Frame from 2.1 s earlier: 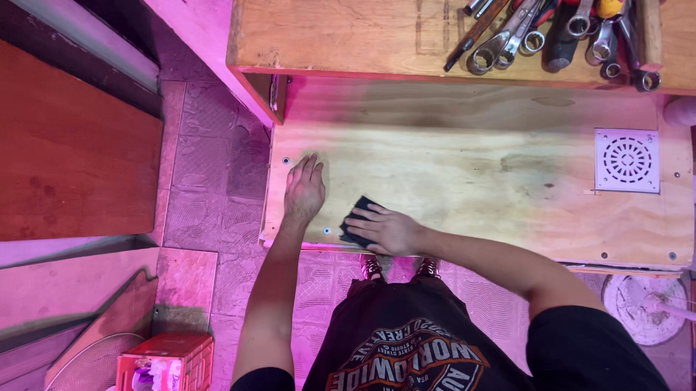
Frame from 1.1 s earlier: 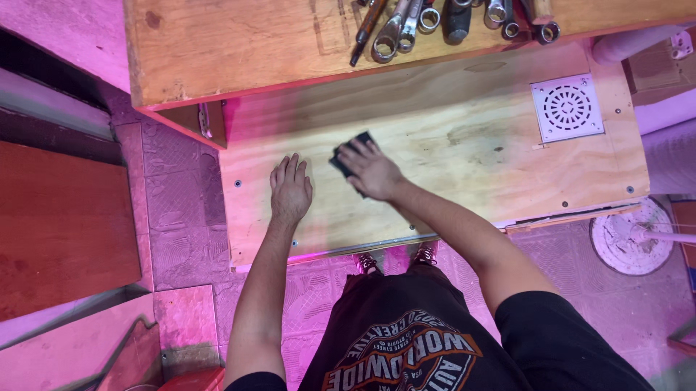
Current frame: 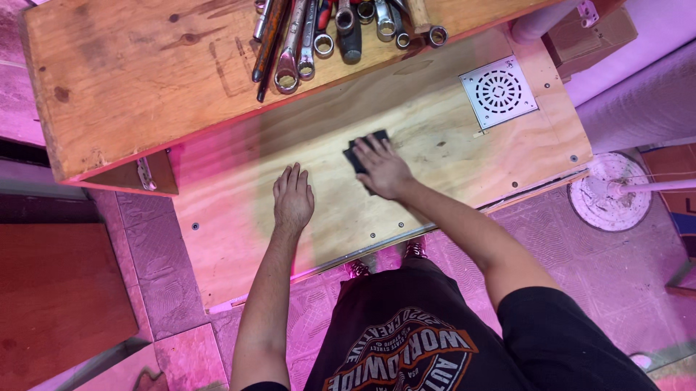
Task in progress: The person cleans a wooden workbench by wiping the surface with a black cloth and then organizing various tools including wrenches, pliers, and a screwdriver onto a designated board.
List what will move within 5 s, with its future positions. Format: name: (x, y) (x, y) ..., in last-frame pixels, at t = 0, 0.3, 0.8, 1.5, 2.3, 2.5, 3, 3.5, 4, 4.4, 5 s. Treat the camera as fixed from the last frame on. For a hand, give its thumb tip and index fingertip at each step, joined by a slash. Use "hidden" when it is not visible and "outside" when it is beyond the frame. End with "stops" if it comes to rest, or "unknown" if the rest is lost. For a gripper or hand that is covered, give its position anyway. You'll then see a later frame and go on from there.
black cloth: (368, 154) (380, 199) (370, 205) (425, 175) (457, 176) (508, 149) (532, 133) (520, 133) (497, 117) (490, 88) (482, 93)
left hand: (309, 186)/(305, 170) (318, 180)/(315, 165) (320, 179)/(318, 164) (362, 168)/(363, 154) (424, 138)/(430, 126) (430, 139)/(436, 127) (430, 138)/(436, 127) (431, 138)/(437, 127) (431, 136)/(437, 125) (433, 137)/(439, 126) (409, 129)/(413, 115)
right hand: (356, 177)/(353, 149) (380, 226)/(366, 201) (369, 235)/(356, 207) (417, 197)/(410, 170) (450, 193)/(443, 174) (493, 162)/(497, 140) (512, 147)/(519, 126) (510, 148)/(507, 128) (491, 128)/(483, 117) (477, 115)/(478, 86) (484, 114)/(468, 93)

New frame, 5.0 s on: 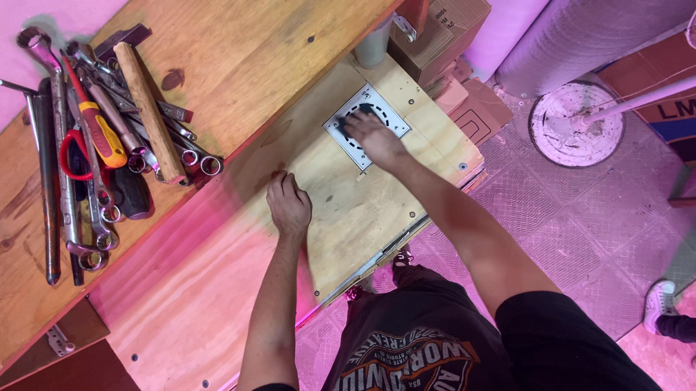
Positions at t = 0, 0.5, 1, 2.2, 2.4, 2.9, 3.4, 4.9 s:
black cloth: (357, 122) (346, 203) (307, 161) (194, 330) (205, 337) (294, 227) (274, 279) (313, 207)
left hand: (295, 188)/(293, 174) (293, 191)/(292, 177) (299, 254)/(298, 244) (202, 366)/(201, 359) (201, 356)/(201, 349) (243, 292)/(246, 285) (219, 321)/(222, 314) (258, 312)/(262, 306)
right hand: (367, 140)/(342, 127) (350, 220)/(332, 210) (294, 198)/(290, 162) (217, 368)/(182, 346) (233, 378)/(198, 351) (285, 265)/(279, 222) (257, 322)/(257, 272) (308, 225)/(299, 206)

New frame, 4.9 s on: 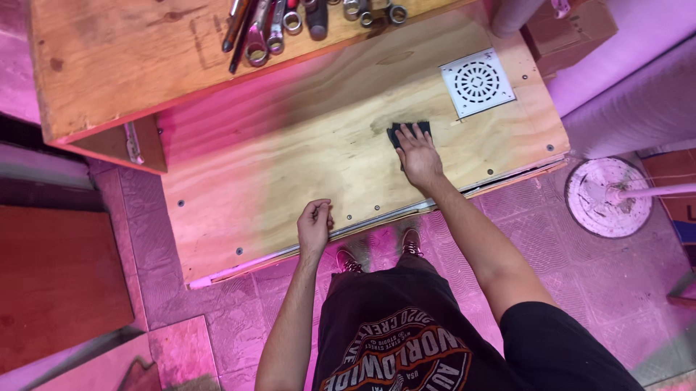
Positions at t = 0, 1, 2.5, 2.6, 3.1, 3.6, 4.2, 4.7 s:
black cloth: (409, 135) (333, 197) (332, 204) (332, 202) (320, 196) (307, 205) (308, 204) (286, 182)
long offset box-end wrench: (260, 24) (260, 24) (260, 24) (260, 24) (260, 24) outside outside (328, 112)
left hand: (325, 204)/(330, 201) (309, 201)/(303, 194) (335, 201)/(327, 192) (335, 199)/(329, 190) (323, 192)/(320, 183) (303, 201)/(297, 194) (299, 201)/(298, 189) (265, 173)/(278, 168)
right hand: (397, 149)/(394, 130) (325, 187)/(320, 180) (373, 173)/(364, 174) (373, 150)/(357, 158) (313, 9)/(288, 18) outside outside (380, 148)/(371, 148)

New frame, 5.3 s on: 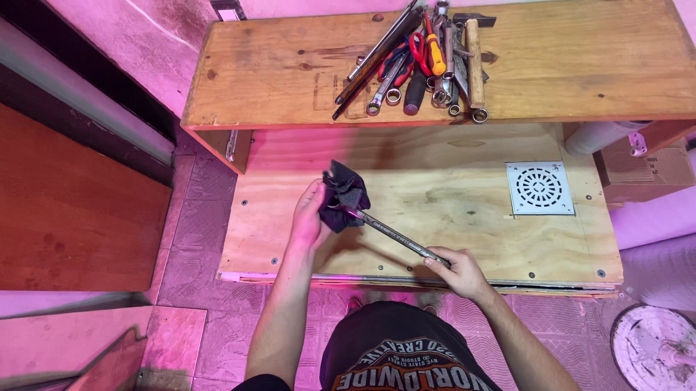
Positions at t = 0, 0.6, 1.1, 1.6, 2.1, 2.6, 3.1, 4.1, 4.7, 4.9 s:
black cloth: (344, 197) (344, 237) (334, 244) (331, 249) (332, 236) (348, 214) (368, 212) (369, 209) (340, 201) (333, 223)
long offset box-end wrench: (396, 237) (413, 233) (401, 239) (399, 242) (386, 236) (377, 225) (363, 229) (367, 213) (397, 230) (415, 238)
left hand: (322, 184)/(330, 183) (344, 232)/(355, 207) (343, 209)/(345, 227) (349, 219)/(341, 233) (329, 207)/(330, 224) (318, 196)/(329, 192) (378, 197)/(371, 203) (375, 210)/(368, 211) (332, 185)/(333, 193) (329, 208)/(324, 205)
right hand: (427, 259)/(421, 252) (461, 253)/(462, 243) (448, 258)/(446, 245) (440, 260)/(437, 247) (430, 257)/(432, 246) (408, 258)/(410, 248) (400, 251)/(397, 235) (434, 278)/(451, 273) (484, 289)/(520, 301) (520, 271)/(530, 293)

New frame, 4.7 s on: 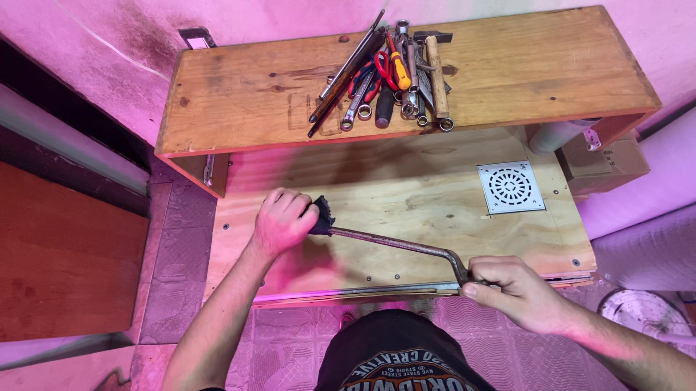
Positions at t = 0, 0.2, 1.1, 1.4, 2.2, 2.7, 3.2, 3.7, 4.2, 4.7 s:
black cloth: (319, 216) (313, 238) (287, 231) (323, 252) (362, 262) (360, 269) (359, 268) (359, 267) (358, 268) (347, 262)
long offset box-end wrench: (375, 239) (394, 245) (365, 238) (384, 249) (391, 218) (425, 214) (429, 202) stops
left hand: (310, 201)/(311, 209) (308, 224)/(303, 221) (283, 224)/(280, 242) (317, 230)/(324, 247) (359, 262)/(350, 259) (354, 267)/(348, 266) (353, 267)/(347, 264) (352, 267)/(346, 264) (354, 268)/(346, 264) (339, 247)/(342, 246)
right hand: (463, 288)/(498, 295) (494, 267)/(506, 286) (454, 223)/(443, 220) (449, 222)/(441, 223) (391, 232)/(389, 211) (415, 215)/(409, 201) (418, 202)/(413, 187) (401, 191)/(402, 193) (448, 116)/(416, 120) (450, 100)/(430, 104)

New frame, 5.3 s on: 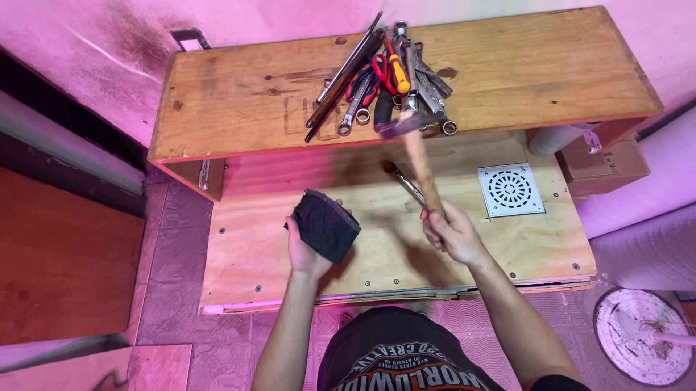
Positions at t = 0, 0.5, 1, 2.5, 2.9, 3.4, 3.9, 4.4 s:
black cloth: (325, 225) (349, 225) (339, 224) (375, 242) (356, 238) (347, 231) (320, 229) (325, 241)
wooden-handled hammer: (420, 166) (389, 245) (376, 253) (338, 239) (331, 227) (358, 240) (372, 260) (387, 252)
left hand: (286, 214)/(328, 200) (312, 237)/(354, 195) (346, 222)/(335, 231) (384, 244)/(370, 245) (374, 239)/(368, 242) (342, 223)/(341, 226) (317, 225)/(310, 223) (329, 249)/(319, 242)
right hand: (433, 210)/(423, 217) (414, 259)/(429, 264) (404, 274)/(417, 274) (385, 272)/(382, 255) (395, 284)/(377, 265) (421, 278)/(408, 272) (425, 297)/(426, 293) (442, 285)/(432, 242)

